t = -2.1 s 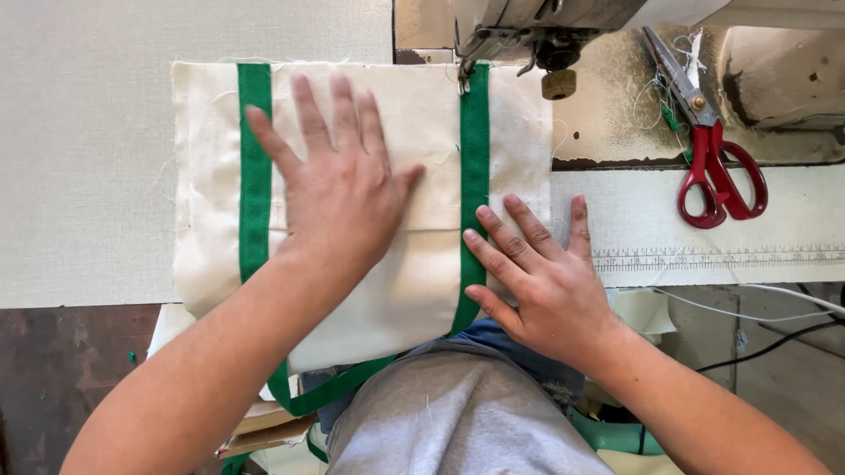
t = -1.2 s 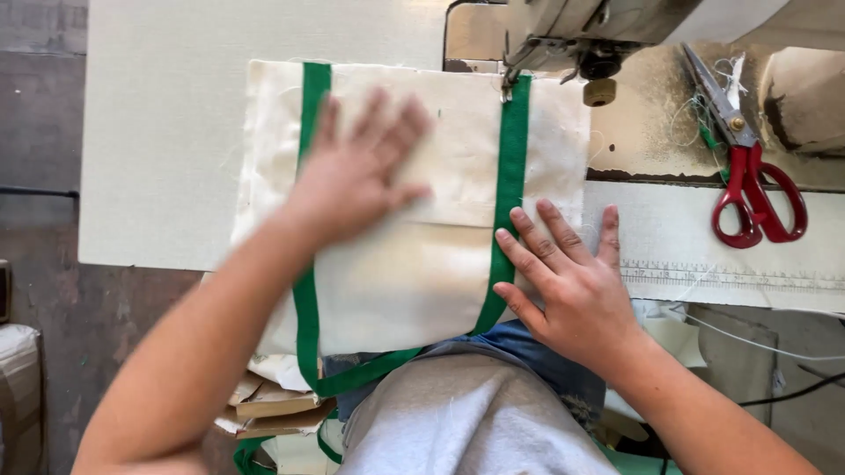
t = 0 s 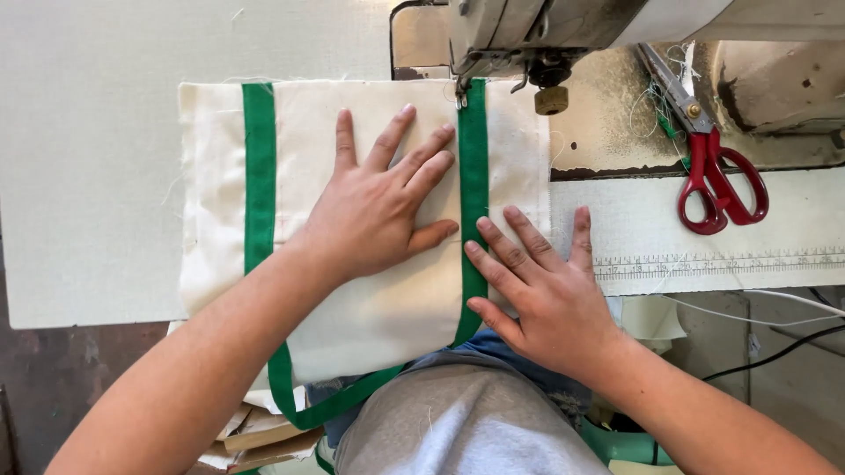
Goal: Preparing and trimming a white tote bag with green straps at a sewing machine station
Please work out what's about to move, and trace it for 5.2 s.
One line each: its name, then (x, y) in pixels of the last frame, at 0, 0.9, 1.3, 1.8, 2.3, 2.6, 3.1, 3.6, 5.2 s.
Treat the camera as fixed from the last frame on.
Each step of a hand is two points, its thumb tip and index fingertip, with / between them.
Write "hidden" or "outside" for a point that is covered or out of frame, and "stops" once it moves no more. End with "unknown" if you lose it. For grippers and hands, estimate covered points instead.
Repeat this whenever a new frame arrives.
white tote bag with green straps: (366, 237) (359, 209) (359, 194) (357, 169) (354, 145) (356, 132) (359, 129) (362, 126) (354, 113)
left hand: (458, 226)/(452, 152) (457, 194)/(447, 122) (459, 175)/(447, 98) (457, 147)/(447, 61) (458, 115)/(448, 42) (454, 101)/(444, 30) (458, 108)/(436, 20) (484, 126)/(456, 60) (500, 110)/(433, 27)
right hand: (469, 301)/(464, 246) (468, 271)/(463, 213) (470, 255)/(462, 194) (468, 229)/(461, 168) (465, 202)/(461, 143) (466, 185)/(460, 125) (524, 234)/(531, 160) (765, 165)/outside unknown

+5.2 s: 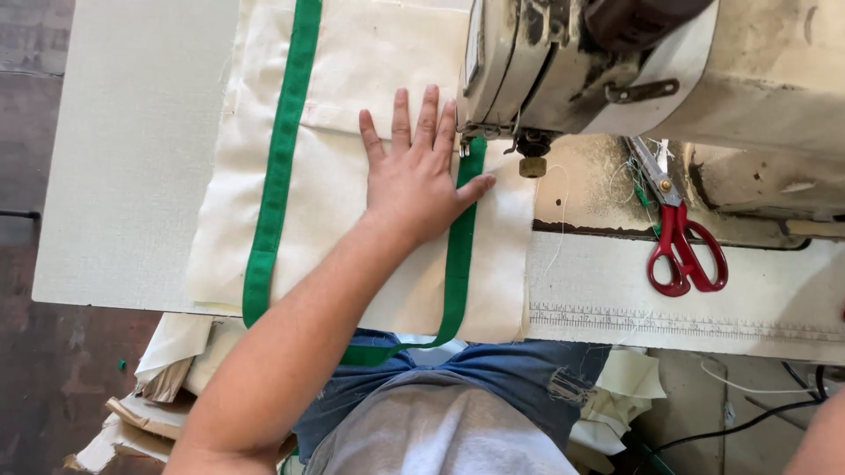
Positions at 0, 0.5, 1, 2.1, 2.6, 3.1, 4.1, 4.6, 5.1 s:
white tote bag with green straps: (370, 158) (349, 142) (207, 93) (222, 150) (257, 176) (265, 194) (267, 198) (271, 196) (235, 186)
red-handled scissors: (672, 206) (672, 206) (672, 206) (672, 206) (672, 206) (670, 207) (443, 361) (458, 354) (557, 332)
left hand: (497, 173)/(448, 96) (492, 181)/(440, 104) (313, 122)/(275, 58) (297, 241)/(313, 195) (421, 176)/(400, 105) (426, 349)/(424, 267) (407, 320)/(396, 319) (410, 326)/(396, 322) (252, 214)/(279, 216)

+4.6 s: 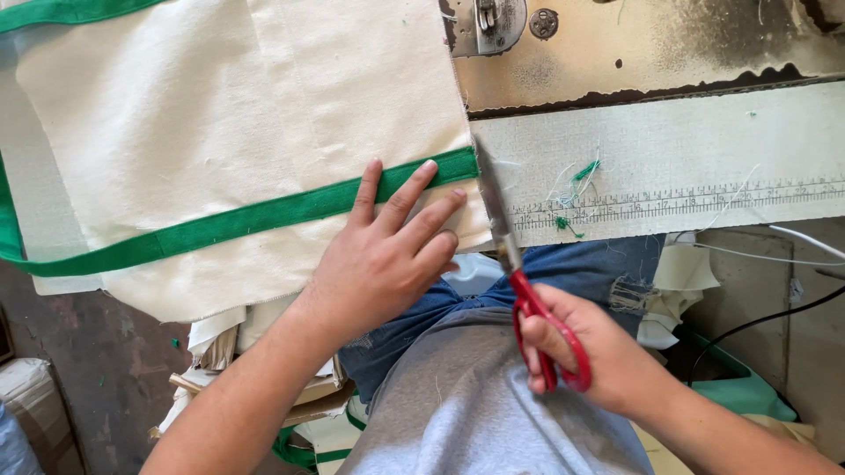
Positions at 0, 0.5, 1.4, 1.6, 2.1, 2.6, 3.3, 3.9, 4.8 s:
white tote bag with green straps: (257, 125) (210, 119) (251, 129) (179, 110) (210, 138) (242, 168) (261, 173) (306, 172) (299, 162)
red-handled scissors: (516, 273) (628, 226) (708, 64) (710, 76) stops
left hand: (453, 252)/(436, 250) (241, 152)/(274, 150) (272, 144)/(207, 59) (229, 105)/(175, 115) (216, 88)/(153, 29) (545, 264)/(557, 152) (403, 115)/(430, 60) (479, 158)/(474, 71) (470, 127)/(469, 40)
right hand: (528, 320)/(526, 336) (632, 295)/(617, 288) (654, 158)/(693, 102) (498, 287)/(486, 198) (547, 218)/(564, 160) (568, 186)/(561, 141) (420, 238)/(416, 154) (492, 170)/(489, 85) (494, 96)/(493, 22)

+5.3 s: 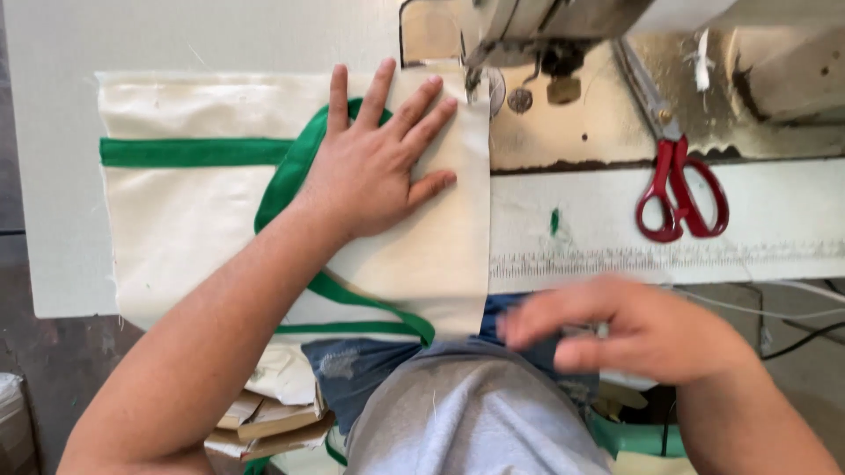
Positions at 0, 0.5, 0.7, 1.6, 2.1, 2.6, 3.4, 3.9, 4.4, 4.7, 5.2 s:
white tote bag with green straps: (297, 211) (303, 227) (305, 254) (297, 231) (296, 183) (300, 179) (296, 165) (304, 115) (304, 129) (311, 125) (299, 98)
right hand: (545, 341)/(503, 306) (459, 338)/(450, 309) (459, 339)/(449, 331) (461, 358)/(447, 365) (465, 320)/(446, 325) (464, 313)/(444, 310) (500, 329)/(487, 310) (511, 241)/(482, 234) (525, 285)/(481, 272) (522, 287)/(485, 273) (521, 272)/(478, 259)

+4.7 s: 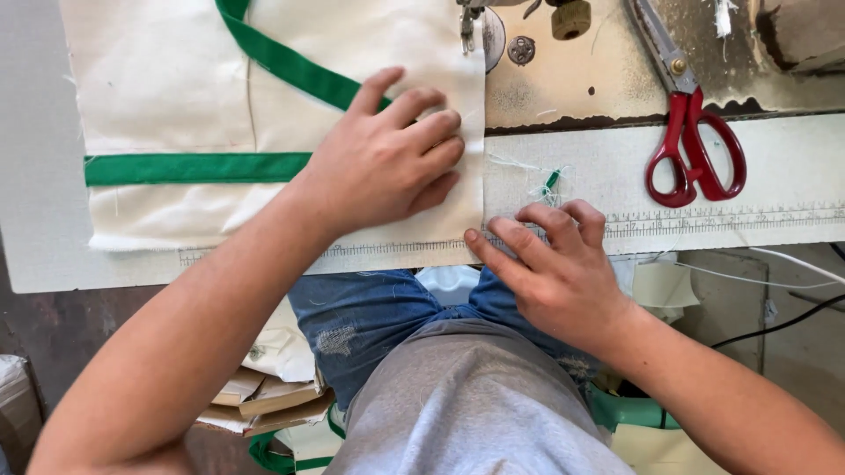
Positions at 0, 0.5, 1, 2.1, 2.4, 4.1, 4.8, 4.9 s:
white tote bag with green straps: (277, 73) (264, 44) outside outside outside hidden (87, 165) (91, 171)
clump of green and white thread scraps: (551, 182) (551, 182) (551, 182) (551, 182) (551, 182) (490, 170) hidden hidden
left hand: (463, 178)/(449, 145) (453, 221)/(452, 128) (448, 140)/(446, 39) (444, 14)/outside outside unknown
right hand: (513, 249)/(474, 235) (512, 234)/(466, 221) (519, 153)/(463, 144) unknown

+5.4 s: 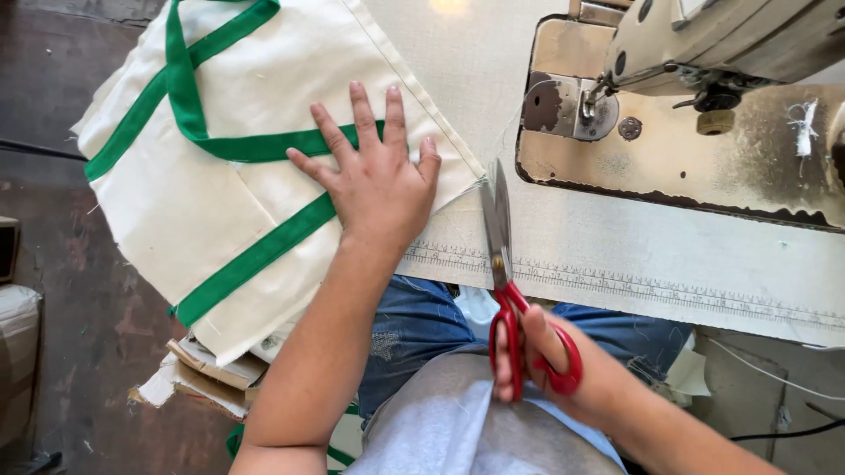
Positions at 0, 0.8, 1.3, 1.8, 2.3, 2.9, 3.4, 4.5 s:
white tote bag with green straps: (271, 158) (342, 122) (335, 169) (338, 184) (340, 185) (341, 179) (331, 169) (321, 77)
red-handled scissors: (504, 286) (635, 342) (581, 371) (575, 360) (567, 353) (560, 329) (620, 305) (823, 137)
left hand: (431, 138)/(392, 85) (482, 206)/(501, 130) (517, 263)/(501, 155) (514, 265)/(495, 156) (514, 272)/(495, 162) (516, 273)/(496, 161) (508, 264)/(486, 154) (479, 88)/outside
right hand: (540, 311)/(506, 353) (645, 395)/(638, 407) (584, 430)/(570, 421) (575, 417)/(572, 414) (558, 411)/(586, 420) (548, 386)/(581, 400) (617, 358)/(625, 353) (711, 64)/(721, 31)

